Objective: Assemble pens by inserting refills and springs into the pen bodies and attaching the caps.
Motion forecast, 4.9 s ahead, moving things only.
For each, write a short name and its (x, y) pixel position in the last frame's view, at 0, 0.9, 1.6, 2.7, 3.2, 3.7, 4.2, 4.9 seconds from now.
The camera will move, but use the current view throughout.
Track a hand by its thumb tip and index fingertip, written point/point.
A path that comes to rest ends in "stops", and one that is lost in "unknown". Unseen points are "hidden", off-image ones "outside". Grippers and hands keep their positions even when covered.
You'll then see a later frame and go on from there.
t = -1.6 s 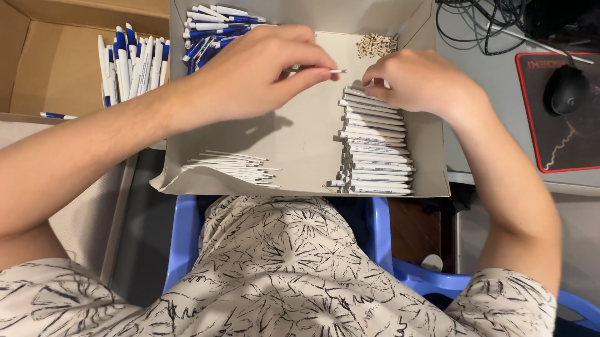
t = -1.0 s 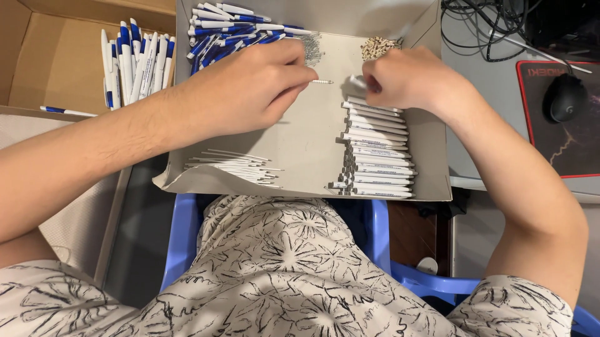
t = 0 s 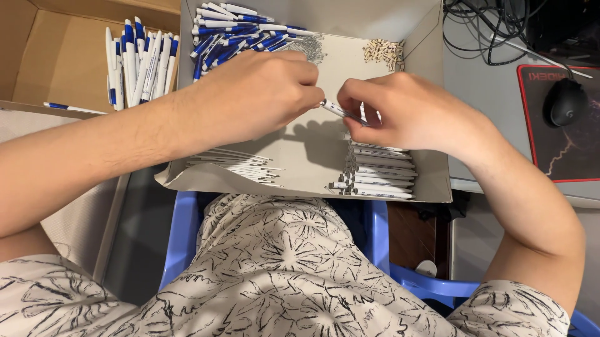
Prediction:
white pen barrel: (344, 113) (331, 122) (326, 132) (323, 129) (312, 129) (298, 118) stops
blue and white pen cap: hidden (261, 89) (263, 93) (303, 113) (304, 122) (293, 112) stops
left hand: (296, 100)/(287, 103) (248, 83)/(240, 81) (261, 94)/(256, 90) (316, 134)/(316, 118) (317, 135)/(311, 124) (305, 128)/(302, 115) stops
right hand: (354, 125)/(352, 113) (333, 130)/(341, 129) (328, 140)/(322, 131) (330, 137)/(320, 135) (330, 141)/(324, 137) (393, 55)/(390, 67) (405, 73)/(418, 74) (408, 73)/(417, 74)

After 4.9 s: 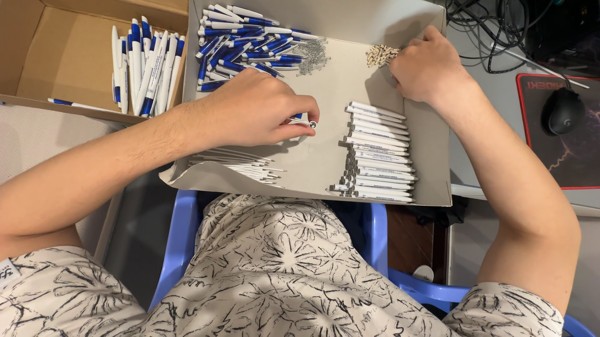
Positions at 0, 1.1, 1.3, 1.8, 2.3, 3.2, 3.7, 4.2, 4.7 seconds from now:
white pen barrel: (302, 123) (304, 124) (304, 123) (303, 124) (303, 125) (336, 108) (364, 103) (368, 114) (370, 115)
blue and white pen cap: (297, 116) (299, 118) (299, 118) (299, 118) (300, 119) (294, 81) (298, 93) (306, 107) (309, 105)
small cream click piece: (395, 75) (332, 124) (320, 120) (316, 124) hidden hidden hidden hidden hidden
left hand: (310, 133)/(308, 119) (312, 135)/(309, 120) (312, 136)/(308, 119) (313, 135)/(300, 120) (308, 130)/(303, 122) (333, 101)/(331, 98) (314, 99)/(309, 85) (320, 123)/(314, 99) (325, 119)/(317, 97)
right hand: (410, 80)/(419, 81) (336, 127)/(333, 123) (332, 127)/(322, 124) (324, 130)/(318, 129) (325, 127)/(316, 131) (328, 117)/(315, 82) (350, 107)/(330, 91) (347, 117)/(327, 111) (347, 117)/(328, 103)

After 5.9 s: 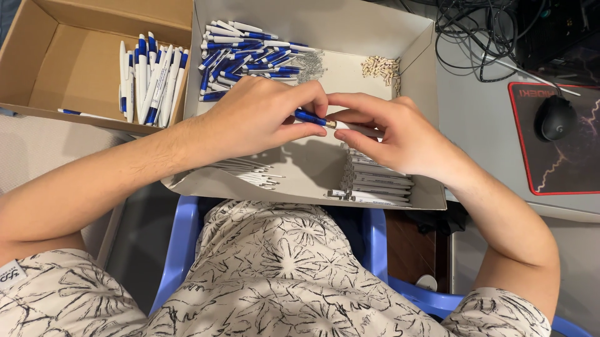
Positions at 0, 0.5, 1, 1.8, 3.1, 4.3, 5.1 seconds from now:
white pen barrel: (360, 129) (359, 131) (362, 127) (353, 107) (350, 129) (347, 136) (347, 138)
blue and white pen cap: (309, 117) (313, 122) (322, 123) (302, 106) (293, 130) (293, 136) (293, 138)
left hand: (323, 134)/(317, 111) (325, 138)/(322, 115) (326, 136)/(338, 121) (320, 115)/(319, 108) (284, 135)/(291, 127) (280, 137)/(291, 134) (282, 139)/(293, 137)
right hand: (340, 132)/(321, 101) (337, 138)/(331, 96) (338, 126)/(337, 89) (392, 114)/(386, 108) (384, 133)/(376, 123) (378, 141)/(369, 135) (377, 141)/(367, 139)

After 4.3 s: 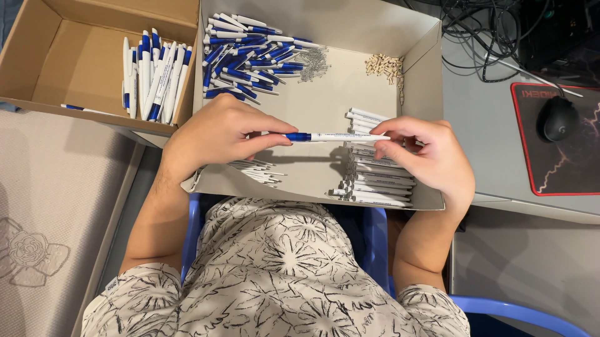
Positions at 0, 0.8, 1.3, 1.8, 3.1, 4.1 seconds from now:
right hand: (381, 142)/(372, 137) (380, 143)/(370, 140) (381, 143)/(370, 139) (381, 138)/(369, 149) (376, 145)/(370, 142) (382, 148)/(376, 143)

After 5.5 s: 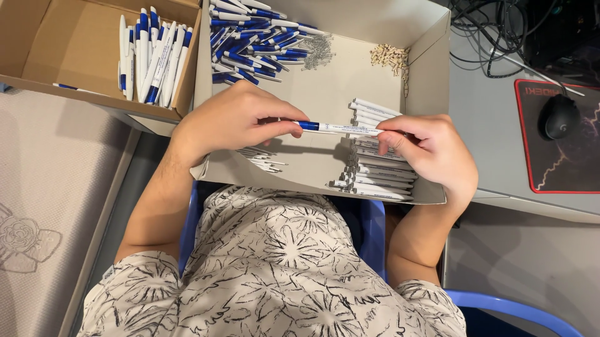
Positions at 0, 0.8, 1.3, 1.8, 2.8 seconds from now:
white pen barrel: (355, 130) (138, 42) (150, 65) stops
blue and white pen cap: (307, 125) outside (156, 23) stops
left hand: (297, 124)/(307, 126) outside/(125, 3) (149, 5)/(137, 15) (222, 53)/(212, 49) (238, 149)/(242, 147)
right hand: (385, 130)/(373, 136) (379, 146)/(370, 144) (380, 145)/(372, 143) (380, 153)/(370, 149) (384, 100)/(383, 99)

